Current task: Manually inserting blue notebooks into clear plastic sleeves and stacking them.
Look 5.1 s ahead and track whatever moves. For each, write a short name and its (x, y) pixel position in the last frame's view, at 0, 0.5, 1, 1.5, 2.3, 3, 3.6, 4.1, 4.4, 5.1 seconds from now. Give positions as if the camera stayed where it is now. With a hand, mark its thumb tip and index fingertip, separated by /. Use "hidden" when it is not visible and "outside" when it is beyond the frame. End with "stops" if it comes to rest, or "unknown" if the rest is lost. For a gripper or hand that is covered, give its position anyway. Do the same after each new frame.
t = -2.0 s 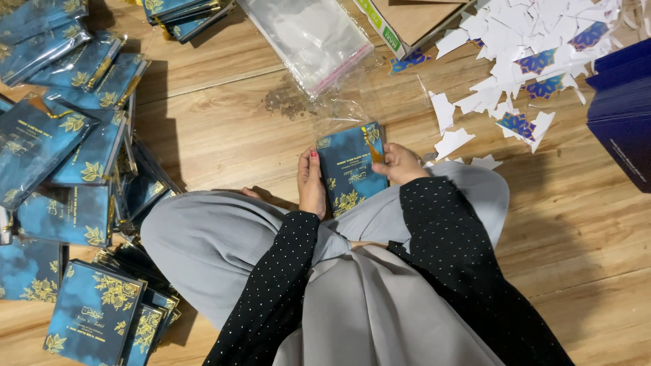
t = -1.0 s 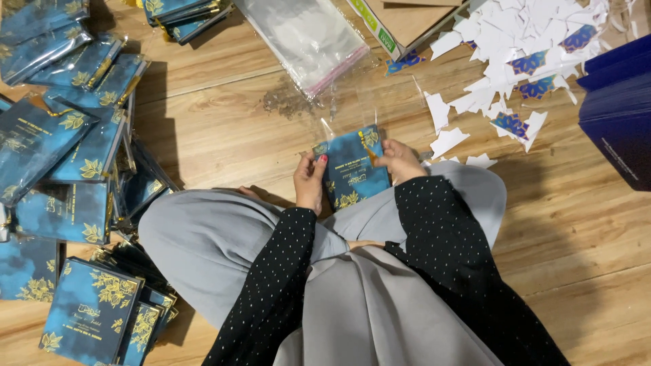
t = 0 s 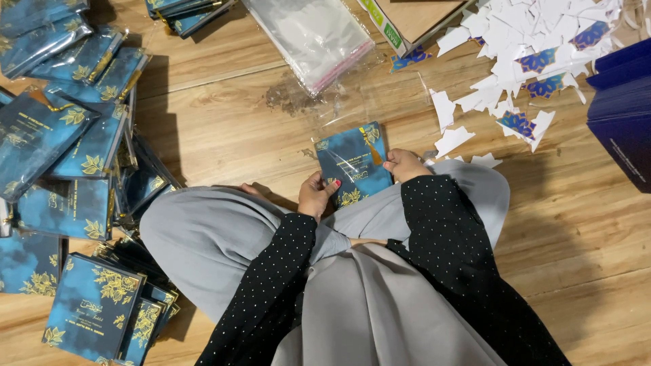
blue notebook with gold tassel: (355, 164) (340, 130) (362, 133) (376, 95) (352, 133) (341, 143) (337, 163) (333, 170) (335, 181) (337, 186)
clear plastic sleeve: (343, 115) (285, 138) (325, 162) (354, 120) (350, 150) (341, 155) (337, 168) (325, 177) (332, 176) (334, 172)
left hand: (344, 178)/(337, 177) (357, 158)/(353, 168) (335, 131)/(327, 104) (349, 116)/(343, 101) (299, 127)/(318, 128) (301, 120)/(312, 120) (312, 150)/(310, 134) (311, 161)/(316, 162) (315, 181)/(321, 176) (311, 183)/(310, 181)
right hand: (385, 161)/(388, 158) (380, 136)/(379, 129) (397, 114)/(395, 99) (423, 88)/(427, 56) (404, 126)/(387, 104) (380, 124)/(383, 111) (354, 151)/(355, 141) (347, 173)/(349, 161) (351, 180)/(354, 169) (351, 184)/(355, 173)

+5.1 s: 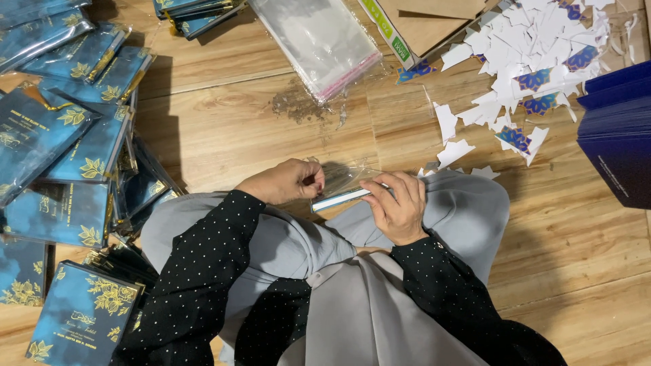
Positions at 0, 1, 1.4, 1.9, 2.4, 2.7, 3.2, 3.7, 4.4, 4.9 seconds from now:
blue notebook with gold tassel: (348, 197) (346, 188) (350, 179) (342, 181) (342, 189) (343, 188) (339, 181) (340, 180) (339, 128) (336, 128)
clear plastic sleeve: (344, 183) (346, 177) (346, 179) (340, 181) (340, 179) (340, 179) (337, 175) (338, 182) (320, 112) (326, 109)
left hand: (319, 192)/(317, 190) (345, 184)/(345, 181) (342, 178)/(341, 173) (339, 176)/(343, 174) (329, 176)/(331, 175) (328, 173)/(329, 173) (317, 169)/(315, 166) (311, 167)/(317, 169) (305, 144)/(291, 158) (312, 142)/(311, 137)
right hand: (362, 196)/(366, 184) (360, 186)/(367, 172) (369, 176)/(377, 160) (365, 174)/(364, 166) (366, 184)/(364, 174) (359, 190)/(358, 173) (354, 184)/(350, 158) (355, 184)/(364, 175) (351, 167)/(358, 174) (350, 161)/(356, 169)

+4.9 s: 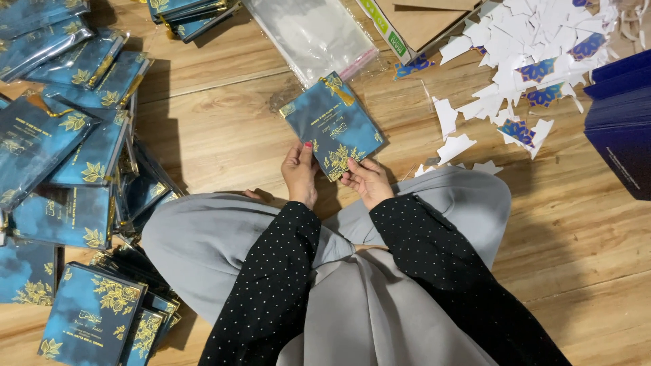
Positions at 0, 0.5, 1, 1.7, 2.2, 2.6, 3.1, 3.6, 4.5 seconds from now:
blue notebook with gold tassel: (332, 126) (338, 119) (349, 118) (353, 115) (344, 117) (345, 120) (339, 122) (338, 122) (338, 112)
clear plastic sleeve: (321, 108) (331, 100) (345, 97) (349, 95) (338, 97) stops
left hand: (308, 141)/(308, 136) (323, 147)/(318, 140) (330, 168)/(327, 171) (329, 164)/(321, 143) (331, 158)/(332, 154) (327, 150)/(325, 148) (335, 156)/(333, 152) (330, 145)/(326, 145) (319, 145)/(319, 144)
right hand: (346, 159)/(353, 167) (342, 154)/(346, 161) (347, 153)/(352, 160) (347, 154)/(352, 158) (344, 158)/(347, 158) (344, 157)/(347, 158) (340, 161)/(343, 163) (349, 153)/(351, 154) (350, 150)/(355, 148)

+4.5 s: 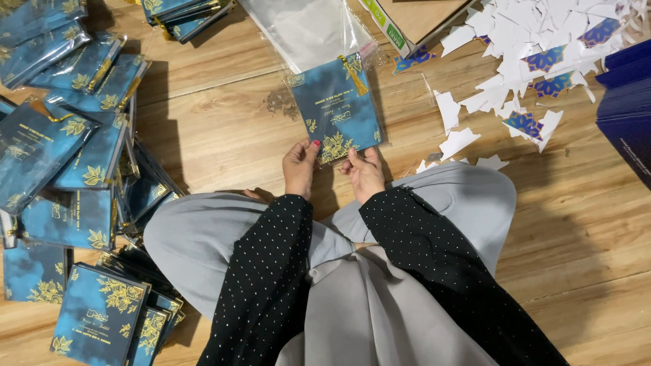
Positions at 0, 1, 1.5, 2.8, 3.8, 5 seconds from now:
blue notebook with gold tassel: (336, 109) (332, 108) (325, 96) (304, 44) (316, 86) (318, 91)
clear plastic sleeve: (333, 97) (332, 111) (325, 100) (299, 28) (325, 112) (330, 120)
left hand: (317, 142)/(317, 142) (316, 152)/(307, 145) (287, 98)/(274, 78) outside (294, 155)/(298, 163) (300, 166)/(295, 162)
right hand: (349, 147)/(354, 145) (362, 143)/(376, 126) (366, 89)/(371, 79) outside (365, 142)/(370, 145) (310, 185)/(312, 187)

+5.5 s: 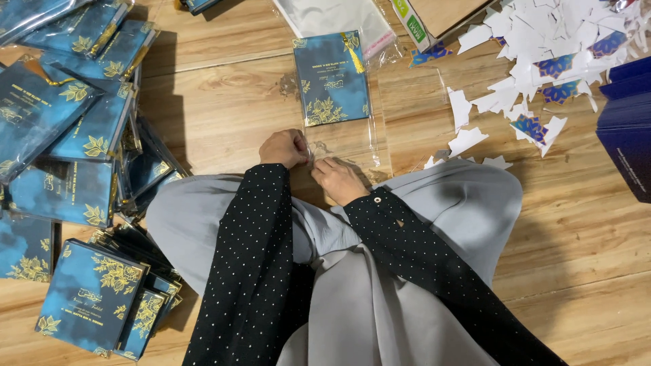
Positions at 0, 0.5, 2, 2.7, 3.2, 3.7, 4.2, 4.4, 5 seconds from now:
right hand: (316, 175)/(318, 177) (315, 174)/(316, 178) (318, 172)/(316, 169) (315, 178)/(317, 179) (325, 184)/(318, 171) (324, 196)/(320, 190) (320, 176)/(323, 175) (316, 171)/(319, 172) (319, 177)/(318, 174)

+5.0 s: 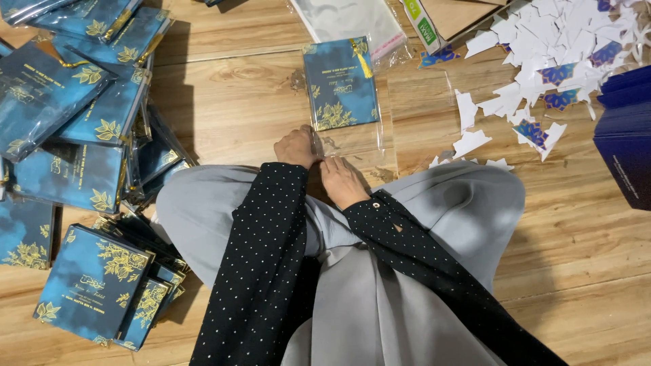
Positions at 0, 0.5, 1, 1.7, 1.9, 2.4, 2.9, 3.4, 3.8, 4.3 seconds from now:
blue notebook with gold tassel: (341, 83) (338, 92) (339, 95) (333, 93) (341, 88) (361, 99) (371, 146) (366, 163) stops
clear plastic sleeve: (347, 110) (340, 114) (346, 120) (339, 115) (344, 110) (365, 107) (375, 128) (374, 141) (371, 144) (373, 148)
left hand: (315, 157)/(310, 142) (316, 165)/(306, 137) (324, 152)/(306, 143) (310, 139)/(298, 131) (314, 127)/(299, 114) (328, 101)/(318, 86) (326, 146)/(333, 115) (339, 125)/(335, 117) (324, 125)/(324, 131) (334, 124)/(327, 130)
right hand: (326, 172)/(325, 170) (363, 205)/(364, 203) (502, 149)/(529, 122) (379, 144)/(375, 142) (389, 139)/(396, 103) (376, 108)/(383, 83) (403, 128)/(406, 121) (405, 123)/(406, 120) (410, 121)/(409, 122) (420, 124)/(414, 130)

